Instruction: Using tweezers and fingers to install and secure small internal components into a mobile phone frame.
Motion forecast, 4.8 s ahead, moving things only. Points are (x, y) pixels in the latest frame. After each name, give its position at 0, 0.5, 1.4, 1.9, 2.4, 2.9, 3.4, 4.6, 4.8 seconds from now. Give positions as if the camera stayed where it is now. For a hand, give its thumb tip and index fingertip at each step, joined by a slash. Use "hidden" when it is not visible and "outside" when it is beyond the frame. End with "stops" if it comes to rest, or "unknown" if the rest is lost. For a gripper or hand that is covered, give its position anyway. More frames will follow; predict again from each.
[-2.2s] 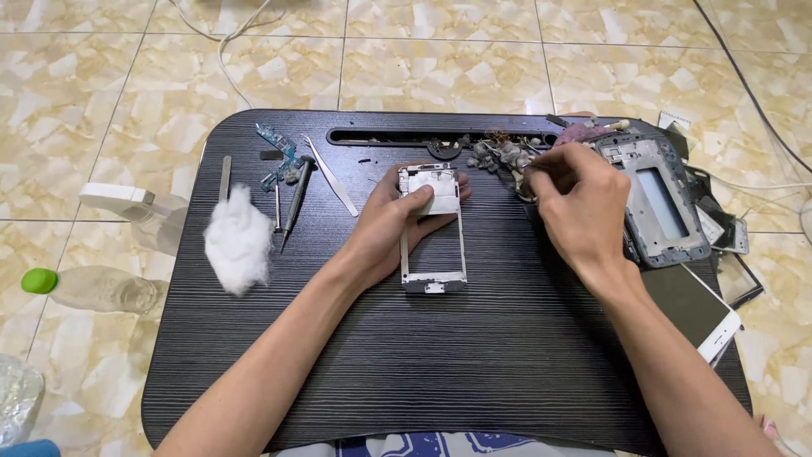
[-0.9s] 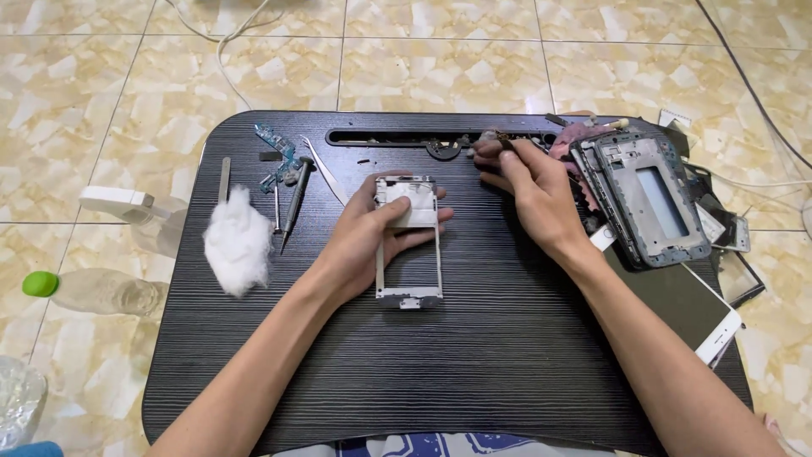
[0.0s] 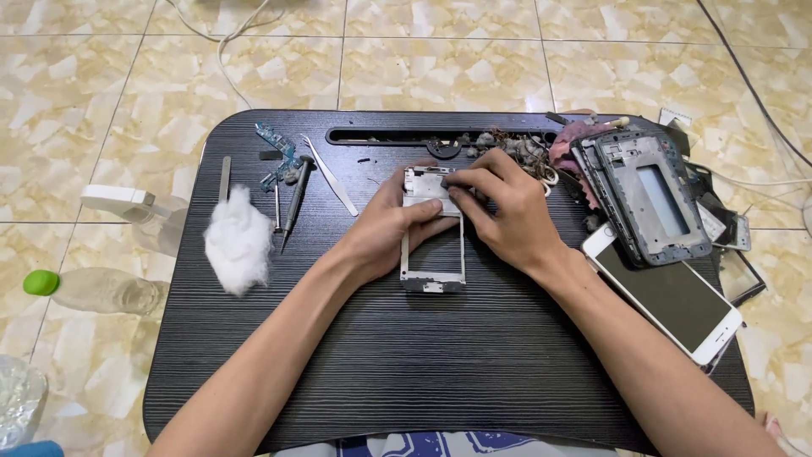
left hand: (437, 210)/(431, 165) (444, 214)/(441, 168) (450, 236)/(450, 179) (449, 233)/(448, 176) (456, 232)/(441, 174) (454, 228)/(442, 170) stops
right hand: (454, 186)/(447, 178) (451, 188)/(444, 181) (450, 193)/(441, 196) (449, 193)/(440, 195) (445, 193)/(437, 188) (447, 191)/(440, 184) (443, 190)/(439, 186) (436, 193)/(431, 191) (431, 195)/(428, 190)

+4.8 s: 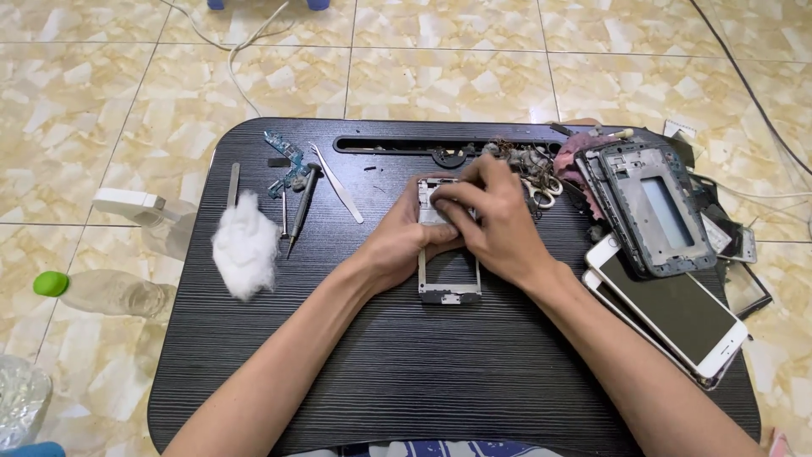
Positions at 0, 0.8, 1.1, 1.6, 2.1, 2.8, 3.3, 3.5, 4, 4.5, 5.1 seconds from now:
right hand: (441, 202)/(438, 197) (460, 191)/(454, 188) (458, 196)/(452, 192) (455, 199)/(446, 197) (450, 198)/(443, 195) (451, 198)/(444, 196) (458, 193)/(449, 191) (455, 197)/(447, 191) (460, 201)/(447, 191) (456, 197)/(445, 189) (450, 199)/(439, 200)

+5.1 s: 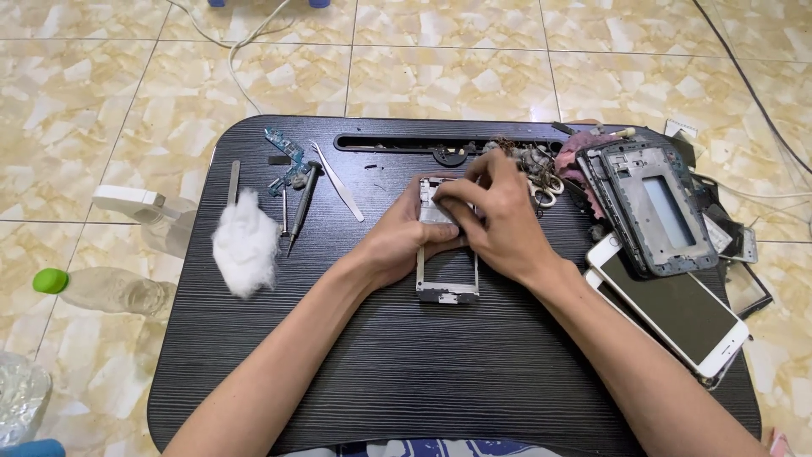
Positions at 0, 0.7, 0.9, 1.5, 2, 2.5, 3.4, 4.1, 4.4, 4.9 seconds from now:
right hand: (449, 196)/(438, 197) (447, 200)/(442, 198) (449, 195)/(442, 197) (458, 186)/(451, 187) (457, 188)/(452, 188) (453, 196)/(442, 201) (453, 200)/(439, 198) (454, 197)/(442, 200) (462, 187)/(452, 188) (459, 194)/(446, 196)

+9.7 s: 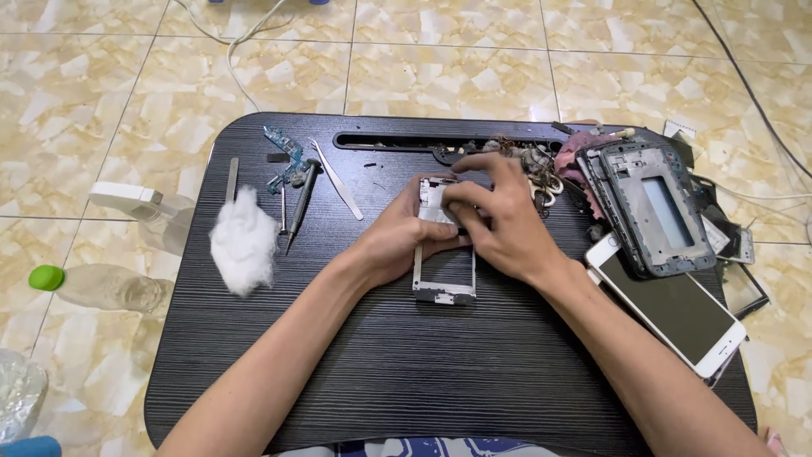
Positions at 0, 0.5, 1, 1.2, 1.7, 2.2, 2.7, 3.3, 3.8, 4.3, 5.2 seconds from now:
right hand: (455, 201)/(440, 201) (459, 197)/(446, 197) (464, 189)/(452, 190) (461, 193)/(448, 191) (467, 188)/(453, 187) (465, 189)/(450, 190) (467, 189)/(454, 187) (455, 198)/(441, 196) (454, 202)/(442, 200) (460, 196)/(448, 195) (459, 201)/(449, 198)

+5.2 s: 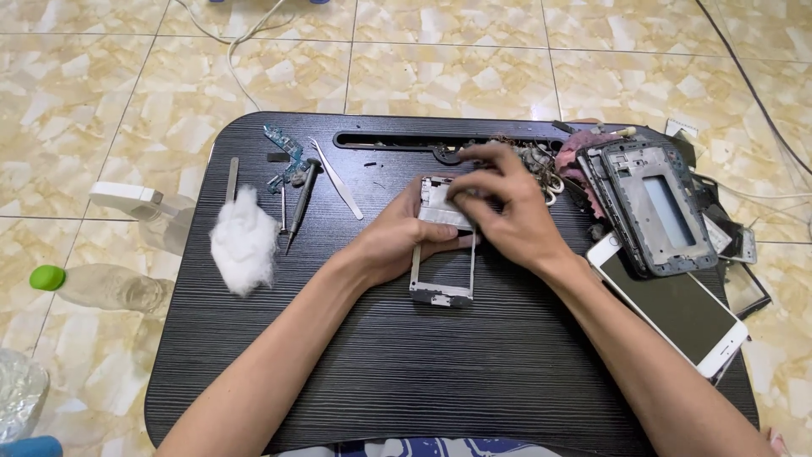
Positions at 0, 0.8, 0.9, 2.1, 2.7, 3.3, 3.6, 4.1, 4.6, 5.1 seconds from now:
right hand: (458, 200)/(448, 197) (470, 190)/(459, 185) (470, 191)/(457, 186) (463, 196)/(454, 190) (463, 197)/(454, 196) (464, 195)/(456, 194) (458, 202)/(448, 202) (462, 198)/(451, 197) (466, 190)/(457, 188) (473, 180)/(467, 179)

